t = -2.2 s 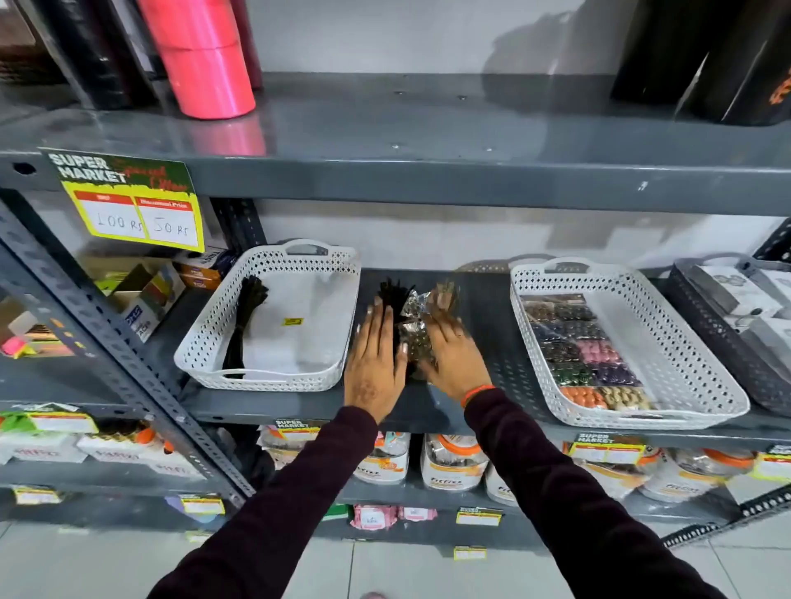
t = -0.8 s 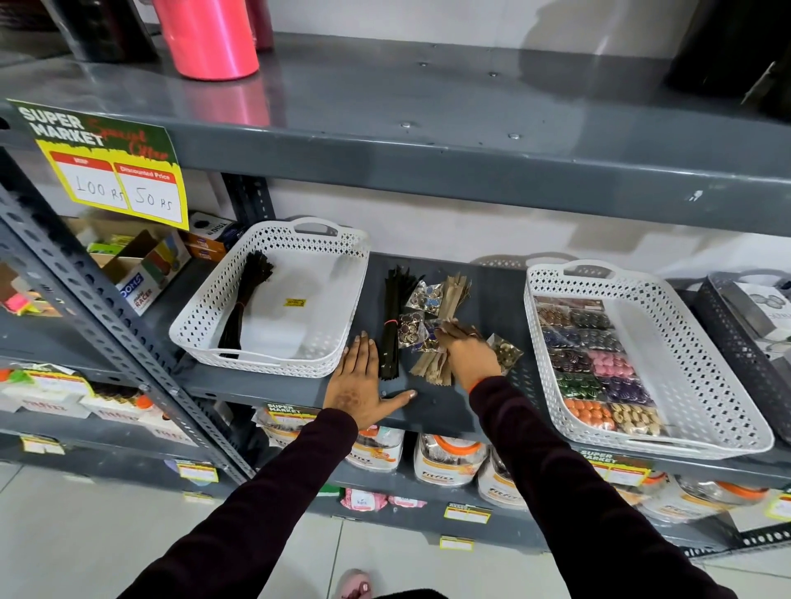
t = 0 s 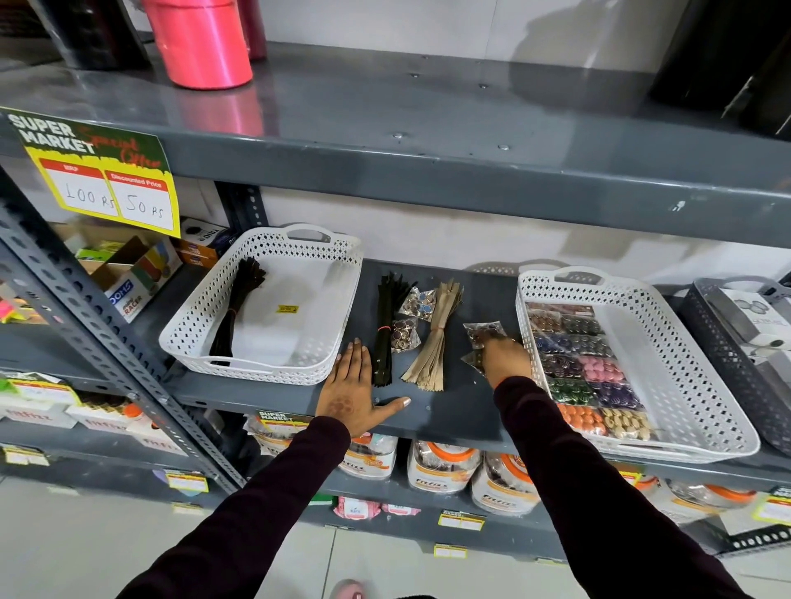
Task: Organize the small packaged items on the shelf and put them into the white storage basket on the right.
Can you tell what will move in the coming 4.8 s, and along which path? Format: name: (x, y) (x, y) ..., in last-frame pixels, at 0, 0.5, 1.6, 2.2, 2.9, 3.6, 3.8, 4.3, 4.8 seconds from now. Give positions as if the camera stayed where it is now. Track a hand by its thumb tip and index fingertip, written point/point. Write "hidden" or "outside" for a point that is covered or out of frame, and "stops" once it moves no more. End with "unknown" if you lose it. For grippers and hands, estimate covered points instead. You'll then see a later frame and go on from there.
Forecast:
black zipper bundle: (384, 329) (384, 329) (384, 329) (384, 329) (384, 329) (362, 330) stops
beige zipper bundle: (436, 335) (436, 335) (436, 335) (436, 335) (438, 336) (383, 337) stops
clear packet of silver ornaments: (418, 304) (418, 304) (418, 302) (425, 300) (489, 335) (489, 335) (489, 335) (490, 337) (590, 397)
clear packet of metallic rings: (404, 335) (405, 333) (487, 338) stops
left hand: (408, 395)/(361, 354) (407, 393)/(361, 352) (406, 393)/(361, 348) (406, 393)/(362, 347) (406, 398)/(360, 353) (384, 390)/(346, 363) (418, 395)/(384, 355) (473, 409)/(436, 360) (472, 409)/(433, 358)
right hand: (495, 348)/(491, 341) (422, 343)/(404, 325) (411, 326)/(411, 306) (435, 318)/(429, 319) (433, 350)/(436, 335) (387, 355)/(386, 331) (444, 354)/(445, 331) (497, 357)/(489, 351) (604, 400)/(595, 398)

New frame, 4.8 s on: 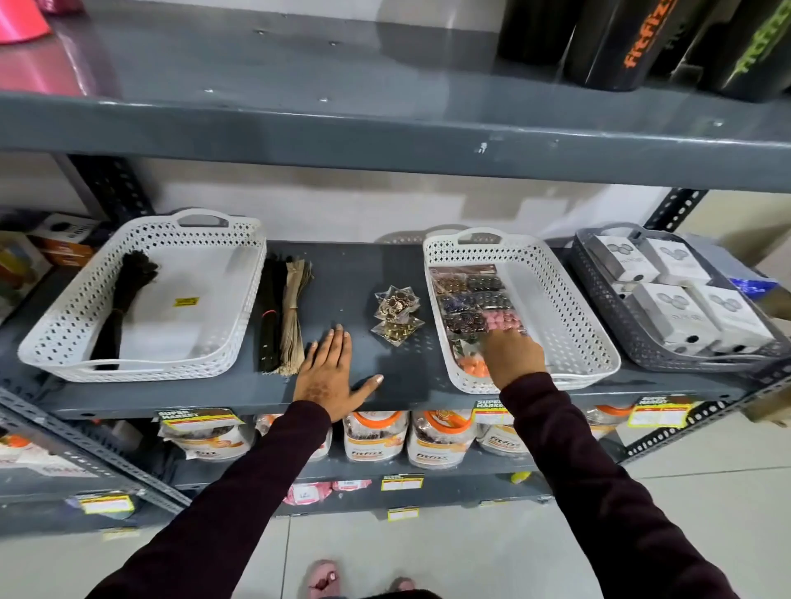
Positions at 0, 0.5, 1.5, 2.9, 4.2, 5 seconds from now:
clear packet of silver ornaments: (486, 346) (471, 356) hidden (472, 362) stops
clear packet of gold ornaments: (397, 329) (397, 329) (422, 303) (507, 360) hidden (512, 364)
clear packet of metallic rings: (397, 305) (397, 305) (397, 305) (397, 305) (397, 305) (405, 267)
left hand: (380, 373)/(344, 332) (378, 372)/(342, 331) (373, 377)/(350, 355) stops
right hand: (495, 346)/(490, 346) (475, 361)/(473, 340) (421, 306)/(432, 300) (510, 362)/(507, 340) (481, 351)/(468, 343) (410, 281)/(410, 274)

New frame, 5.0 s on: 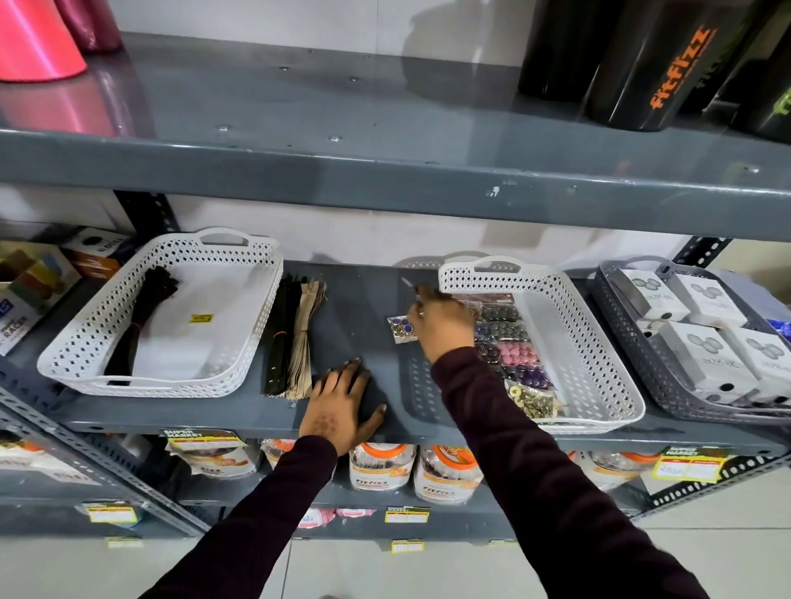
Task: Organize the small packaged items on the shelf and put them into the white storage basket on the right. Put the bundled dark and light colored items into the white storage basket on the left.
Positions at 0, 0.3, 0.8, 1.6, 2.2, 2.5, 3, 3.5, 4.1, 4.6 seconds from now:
beige zipper bundle: (302, 337) (302, 337) (302, 337) (302, 337) (302, 337) (302, 337) (302, 337) (280, 327) (163, 330) (163, 330)
clear packet of metallic rings: (418, 296) (479, 367) (481, 368) (482, 370) (482, 370) (482, 370) hidden hidden hidden hidden
clear packet of blue beads: (403, 327) (403, 327) (403, 327) (413, 322) (516, 371) (505, 370) stops
left hand: (380, 406)/(362, 378) (380, 406)/(363, 377) (380, 405)/(363, 377) (381, 408)/(362, 378) (380, 407)/(362, 378) (386, 409)/(367, 376) (200, 373)/(194, 342) (145, 368)/(141, 358) (145, 368)/(141, 361) (145, 369)/(139, 365)
right hand: (422, 310)/(423, 304) (477, 362)/(480, 354) (450, 325)/(447, 320) (431, 330)/(419, 321) (508, 377)/(512, 366) (486, 352)/(494, 349) (305, 319)/(315, 338) (289, 292)/(302, 289) (216, 304)/(227, 297) (274, 315)/(296, 312)

